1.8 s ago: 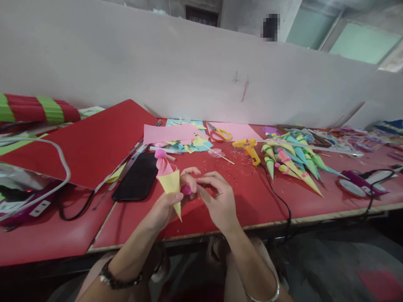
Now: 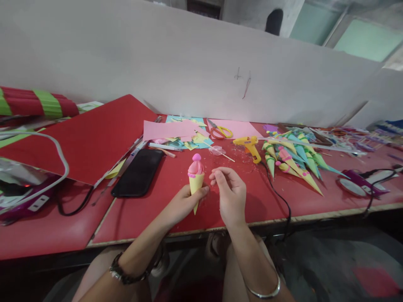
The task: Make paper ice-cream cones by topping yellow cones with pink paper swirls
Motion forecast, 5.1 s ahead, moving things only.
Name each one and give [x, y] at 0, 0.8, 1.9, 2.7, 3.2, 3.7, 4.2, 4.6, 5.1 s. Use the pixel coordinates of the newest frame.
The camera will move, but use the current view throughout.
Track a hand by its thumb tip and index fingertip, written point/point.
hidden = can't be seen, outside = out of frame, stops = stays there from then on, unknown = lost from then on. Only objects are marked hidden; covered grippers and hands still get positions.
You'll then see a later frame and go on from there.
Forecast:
yellow paper cone with pink swirl: [196, 181] [197, 182] [197, 183] [180, 173] [169, 170] [171, 170] [170, 170] [176, 171] [166, 169]
left hand: [209, 188]/[204, 198] [210, 187]/[201, 200] [209, 190]/[203, 199] [197, 180]/[201, 186] [189, 175]/[198, 169] [191, 177]/[201, 170] [189, 177]/[196, 179] [194, 178]/[197, 180] [186, 175]/[192, 173]
right hand: [217, 172]/[212, 173] [203, 179]/[199, 175] [202, 179]/[204, 167] [212, 173]/[208, 168] [194, 184]/[190, 178] [194, 184]/[190, 182] [214, 171]/[211, 173] [210, 173]/[209, 175] [194, 184]/[187, 182]

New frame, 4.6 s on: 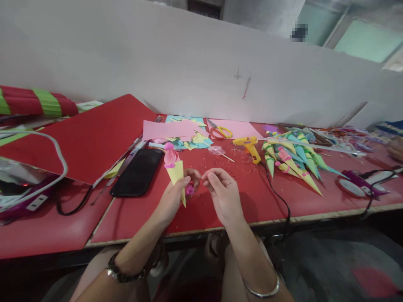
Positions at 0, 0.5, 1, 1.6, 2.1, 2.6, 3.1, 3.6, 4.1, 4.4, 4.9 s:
yellow paper cone with pink swirl: [175, 171] [165, 169] [167, 170] [172, 170] [172, 170] [171, 170] [172, 170] [172, 170] [172, 170] [173, 172] [177, 172]
left hand: [193, 178]/[196, 180] [186, 175]/[191, 173] [188, 177]/[194, 176] [191, 177]/[197, 180] [192, 177]/[197, 182] [191, 175]/[196, 181] [190, 174]/[196, 180] [192, 174]/[195, 181] [190, 174]/[196, 180] [197, 179]/[199, 180] [201, 179]/[200, 184]
right hand: [209, 173]/[208, 175] [193, 184]/[186, 182] [194, 182]/[188, 181] [211, 173]/[207, 179] [207, 175]/[206, 168] [208, 175]/[206, 169] [213, 169]/[207, 169] [213, 171]/[206, 173] [207, 175]/[199, 181] [207, 173]/[198, 174] [204, 174]/[192, 174]

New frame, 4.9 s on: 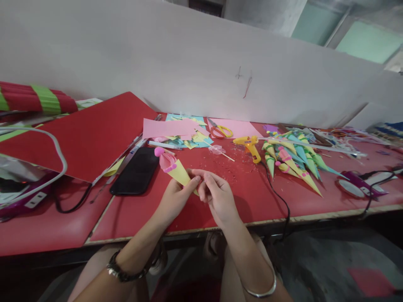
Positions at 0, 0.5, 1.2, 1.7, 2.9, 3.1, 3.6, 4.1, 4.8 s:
yellow paper cone with pink swirl: [177, 171] [179, 172] [175, 171] [181, 173] [214, 174] [211, 175] [198, 177] [200, 177] [201, 179]
left hand: [202, 178]/[200, 183] [202, 179]/[201, 186] [199, 176]/[200, 180] [203, 179]/[198, 191] [205, 186]/[209, 187] [201, 181]/[205, 184] [205, 184]/[205, 186] [207, 184]/[209, 181] [207, 185]/[205, 187]
right hand: [205, 173]/[193, 173] [207, 171]/[201, 170] [200, 177]/[192, 173] [216, 170]/[210, 167] [229, 167]/[222, 176] [222, 170]/[215, 177] [203, 178]/[199, 182] [213, 172]/[211, 166] [211, 174]/[209, 172]

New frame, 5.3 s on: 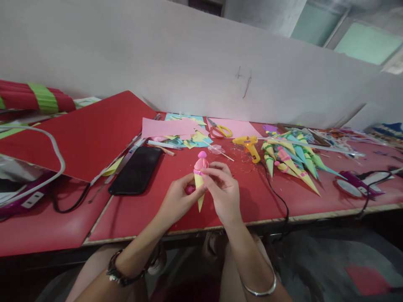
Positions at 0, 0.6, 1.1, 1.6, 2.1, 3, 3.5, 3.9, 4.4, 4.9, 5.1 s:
yellow paper cone with pink swirl: [200, 179] [201, 179] [202, 179] [184, 168] [182, 172] [184, 172] [192, 175] [195, 176] stops
left hand: [206, 185]/[207, 183] [206, 186]/[204, 188] [207, 186]/[204, 188] [190, 171]/[195, 174] [186, 181]/[193, 184] [188, 181]/[196, 183] [201, 184]/[203, 179] [204, 185]/[206, 184] [207, 186]/[210, 178] stops
right hand: [205, 175]/[202, 171] [207, 174]/[209, 162] [206, 174]/[209, 165] [201, 179]/[199, 170] [194, 183]/[189, 181] [211, 170]/[210, 169] [211, 171]/[211, 168] [212, 172]/[211, 168] [211, 172]/[210, 168] [209, 176]/[209, 168] [209, 175]/[208, 171]

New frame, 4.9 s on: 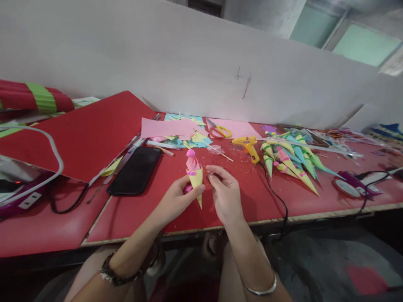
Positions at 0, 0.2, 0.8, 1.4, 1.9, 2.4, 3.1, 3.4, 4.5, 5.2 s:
yellow paper cone with pink swirl: [195, 177] [195, 177] [196, 177] [196, 178] [196, 178] [197, 179] [198, 180] [198, 180] [179, 171] [177, 170]
magenta clay lump: [188, 189] [188, 189] [189, 188] [189, 189] [190, 189] [191, 190] [190, 190] [190, 191] [177, 191] hidden
left hand: [205, 185]/[208, 180] [205, 186]/[207, 180] [205, 185]/[208, 182] [206, 186]/[209, 182] [207, 186]/[209, 183] [206, 188]/[208, 186] [205, 190]/[205, 191] [205, 191]/[204, 191] [188, 179]/[190, 182] [190, 179]/[187, 187]
right hand: [208, 176]/[208, 169] [208, 175]/[207, 171] [211, 171]/[209, 166] [216, 170]/[210, 168] [212, 172]/[209, 169] [203, 178]/[198, 174] [205, 177]/[205, 168] [202, 177]/[205, 166] [209, 175]/[205, 168] [189, 186]/[187, 186]

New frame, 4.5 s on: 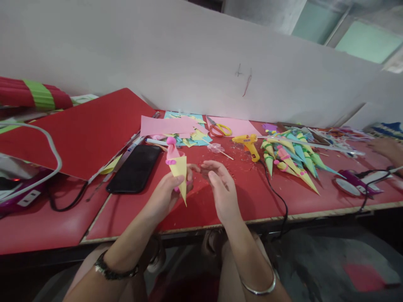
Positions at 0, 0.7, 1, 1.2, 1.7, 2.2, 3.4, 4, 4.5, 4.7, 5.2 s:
yellow paper cone with pink swirl: [178, 169] [177, 168] [181, 170] [180, 169] [180, 169] [181, 169] [187, 172] [191, 174] [197, 179] stops
magenta clay lump: [176, 189] hidden hidden hidden [206, 168] [212, 171] [211, 168] [215, 168] hidden hidden hidden
left hand: [188, 177]/[189, 180] [189, 177]/[187, 185] [193, 178]/[189, 186] [193, 180]/[190, 188] [192, 177]/[196, 179] [193, 178]/[196, 180] [198, 181]/[195, 189] [202, 183]/[201, 190] [209, 189]/[203, 198] [209, 189]/[201, 198] [208, 192]/[200, 199]
right hand: [208, 173]/[205, 166] [189, 184]/[187, 184] [191, 184]/[189, 186] [200, 174]/[198, 176] [209, 170]/[206, 169] [214, 167]/[209, 171] [212, 170]/[212, 163] [217, 168]/[213, 165] [206, 173]/[201, 170] stops

